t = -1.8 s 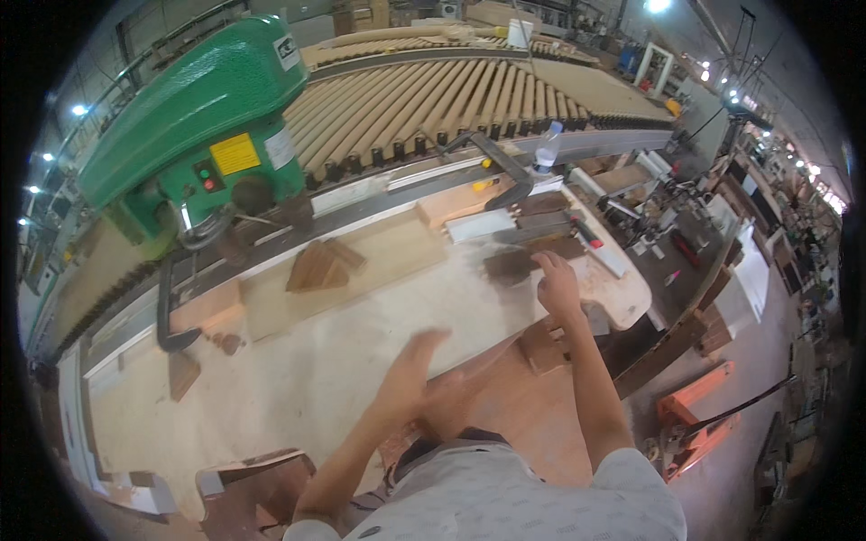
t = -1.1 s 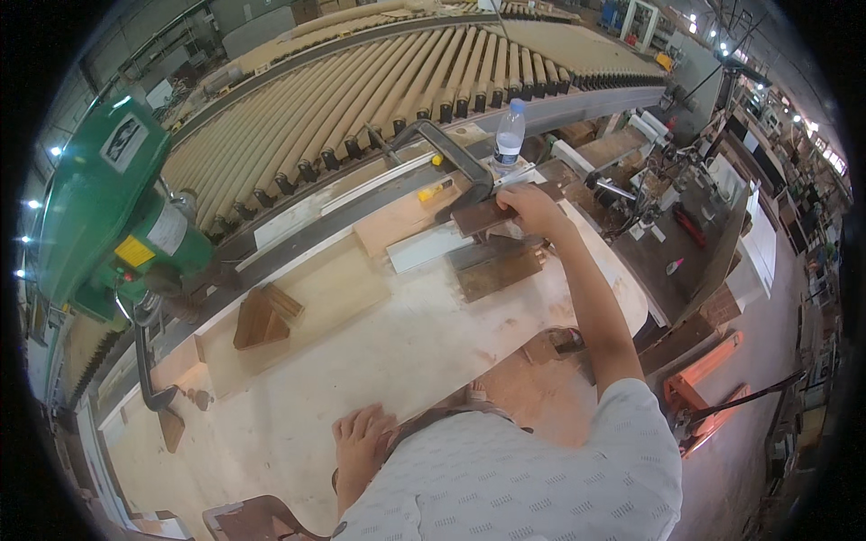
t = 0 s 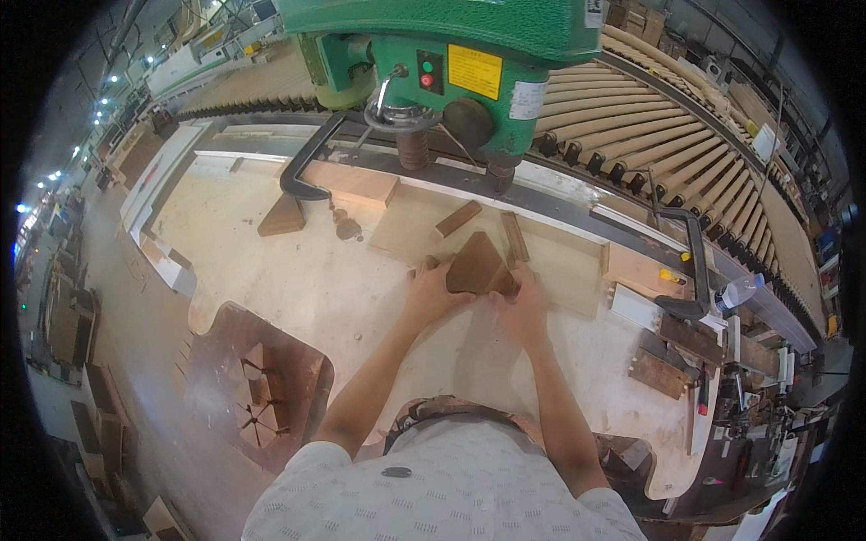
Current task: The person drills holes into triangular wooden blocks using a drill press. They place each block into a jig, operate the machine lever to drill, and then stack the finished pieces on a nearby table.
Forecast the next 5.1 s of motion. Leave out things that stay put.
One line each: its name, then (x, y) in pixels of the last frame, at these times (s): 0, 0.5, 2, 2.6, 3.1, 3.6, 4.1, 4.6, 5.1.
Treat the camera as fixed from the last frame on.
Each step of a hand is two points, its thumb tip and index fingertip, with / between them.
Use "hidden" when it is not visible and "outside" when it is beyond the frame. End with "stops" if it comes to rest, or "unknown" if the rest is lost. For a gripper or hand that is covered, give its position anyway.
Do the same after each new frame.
triangular wooden block: (479, 266) (507, 285) (499, 342) stops
plywood jig board with two angled guides: (490, 241) (490, 241) (486, 261) (485, 256) (481, 248) (486, 246) (487, 253) (485, 264) (482, 261)
left hand: (470, 298)/(450, 253) (493, 323)/(478, 262) (395, 248)/(374, 230) (404, 278)/(386, 240) (412, 266)/(388, 233) (412, 266)/(388, 233) (409, 276)/(388, 241) (402, 289)/(384, 253) (397, 280)/(384, 246)
right hand: (495, 297)/(515, 265) (520, 328)/(546, 289) (562, 327)/(581, 316) (564, 329)/(584, 315) (570, 317)/(585, 305) (569, 319)/(584, 310) (572, 334)/(589, 318) (572, 350)/(590, 333) (565, 332)/(587, 316)

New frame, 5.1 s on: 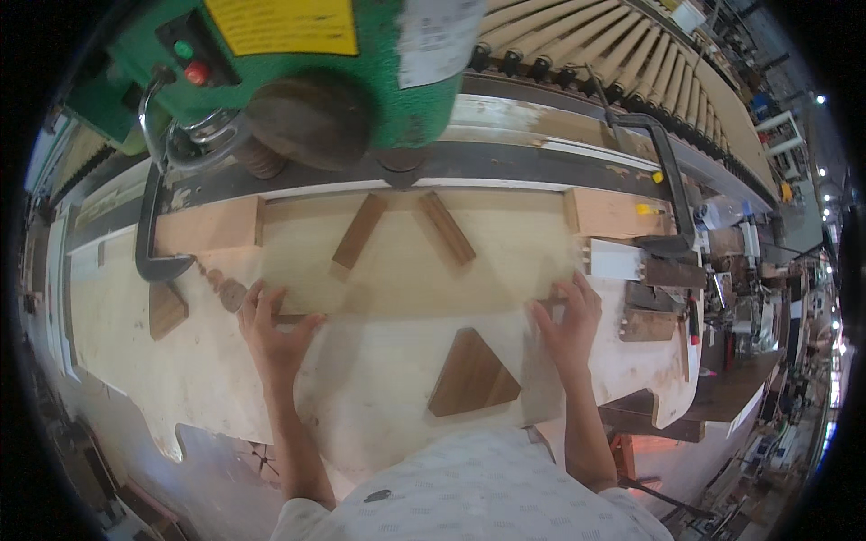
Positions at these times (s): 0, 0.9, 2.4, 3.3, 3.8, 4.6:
triangular wooden block: (471, 376) (471, 376) (471, 376) (471, 376) (471, 379) (485, 360)
left hand: (317, 321)/(283, 291) (323, 301)/(280, 275) (237, 249)/(194, 249) (312, 309)/(250, 259) (391, 364)/(351, 318) (445, 394)/(422, 339)
right hand: (537, 307)/(560, 284) (531, 297)/(553, 272) (580, 238)/(602, 207) (537, 296)/(569, 261) (495, 414)/(511, 365) (494, 387)/(529, 362)

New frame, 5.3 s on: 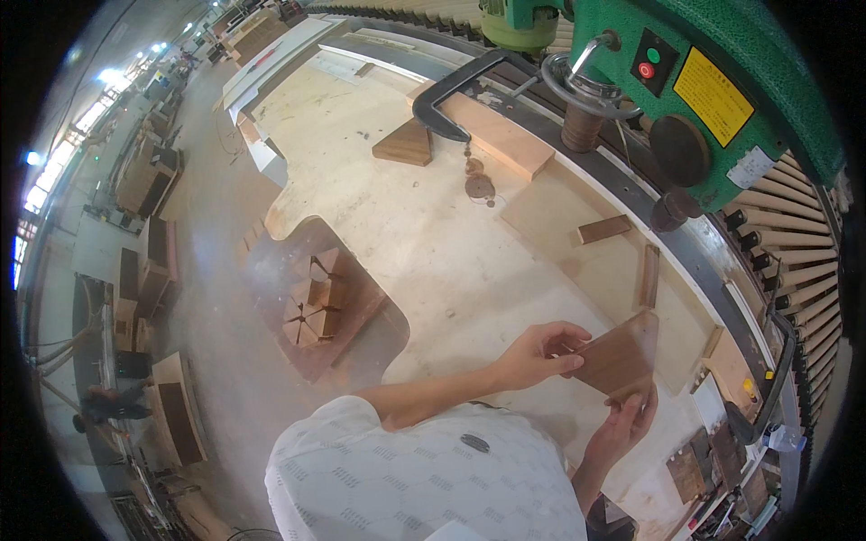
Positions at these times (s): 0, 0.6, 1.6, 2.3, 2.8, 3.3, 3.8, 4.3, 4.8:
triangular wooden block: (620, 357) (627, 350) (614, 349) (578, 389) (578, 381) (573, 415) (556, 407) (550, 408) (552, 398)
triangular wooden block: (405, 143) (405, 143) (405, 143) (410, 138) (414, 151) (530, 275) (593, 336) (586, 339) (579, 333)
left hand: (578, 361)/(587, 338) (579, 369)/(598, 326) (573, 369)/(589, 326) (438, 157)/(393, 134) (429, 176)/(388, 145) (545, 337)/(501, 266) (559, 382)/(573, 299) (555, 381)/(576, 309) (555, 333)/(569, 309)
right hand: (640, 397)/(648, 378) (679, 393)/(671, 361) (679, 403)/(671, 368) (620, 369)/(622, 366) (600, 364)/(615, 347) (609, 375)/(613, 346) (628, 384)/(630, 361) (639, 395)/(633, 373) (647, 390)/(635, 368)

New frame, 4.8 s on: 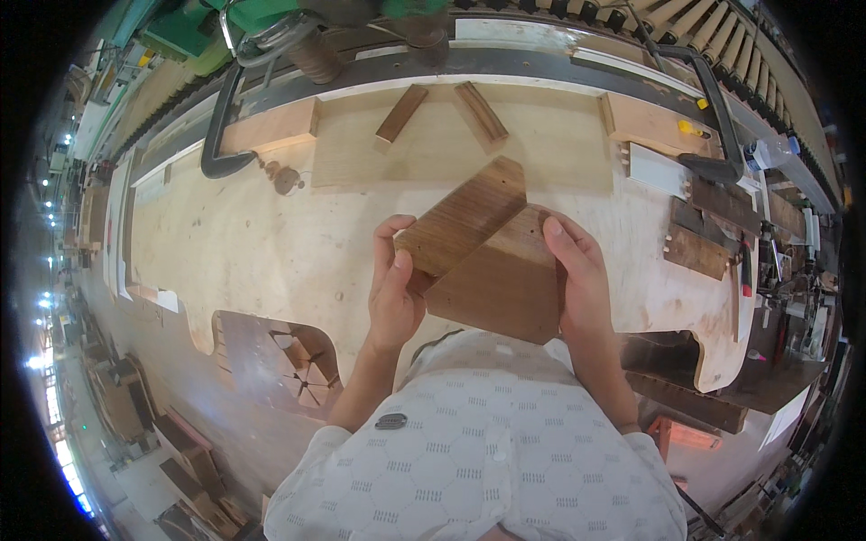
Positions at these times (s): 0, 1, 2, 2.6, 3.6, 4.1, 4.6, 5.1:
triangular wooden block: (503, 287) (508, 284) (243, 210) (212, 227) stops
triangular wooden block: (464, 216) (475, 217) (228, 223) (199, 230) stops
left hand: (401, 249)/(405, 214) (405, 253)/(423, 217) (213, 244)/(210, 251) (347, 407)/(331, 403) (280, 404)/(274, 390) (304, 396)/(322, 386) (348, 385)/(356, 376) (343, 385)/(345, 375)
right hand: (549, 220)/(523, 208) (559, 221)/(546, 227) (452, 237)/(461, 232) (411, 261)/(417, 242) (204, 248)/(205, 227) (288, 397)/(286, 382) (336, 348)/(340, 344) (348, 348)/(337, 340)

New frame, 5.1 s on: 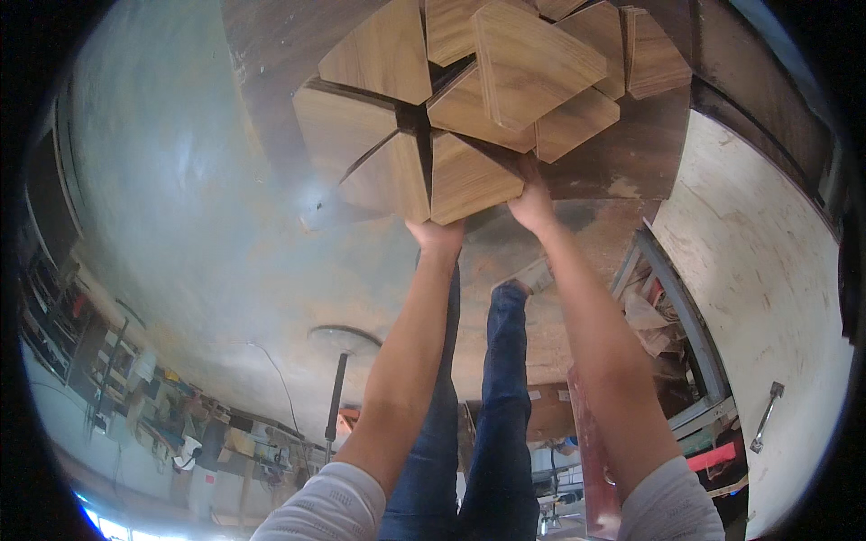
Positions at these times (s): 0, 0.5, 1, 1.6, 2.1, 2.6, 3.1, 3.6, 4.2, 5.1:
stack of triangular wooden blocks: (468, 177) (463, 196) (467, 239) hidden outside outside outside outside stops
triangular wooden block: hidden hidden hidden hidden hidden hidden (611, 540) outside outside (687, 517)
left hand: (402, 195)/(423, 174) (409, 198)/(430, 174) (420, 230)/(438, 208) outside outside (625, 537)/(621, 532) outside unknown
right hand: (505, 185)/(518, 148) (473, 135)/(478, 128) (489, 200)/(486, 176) unknown

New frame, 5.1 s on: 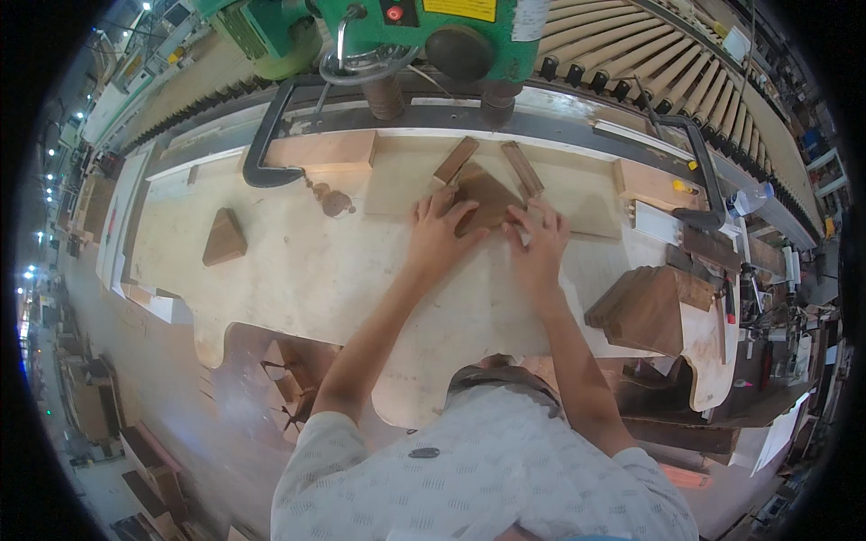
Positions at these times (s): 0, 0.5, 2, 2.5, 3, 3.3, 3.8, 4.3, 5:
triangular wooden block: (484, 200) (486, 174) (478, 174) (474, 177) (474, 176) (473, 175) (476, 176) (488, 172) (491, 172)
left hand: (483, 232)/(473, 207) (479, 204)/(460, 172) (460, 212)/(443, 175) (459, 216)/(439, 176) (450, 214)/(430, 174) (455, 211)/(430, 172) (462, 212)/(434, 178) (484, 202)/(451, 177) (487, 200)/(452, 177)
right hand: (506, 230)/(513, 210) (508, 205)/(523, 189) (499, 208)/(524, 191) (496, 210)/(519, 190) (494, 211)/(519, 195) (494, 209)/(518, 199) (490, 214)/(513, 196) (509, 206)/(533, 191) (521, 431)/(503, 403)

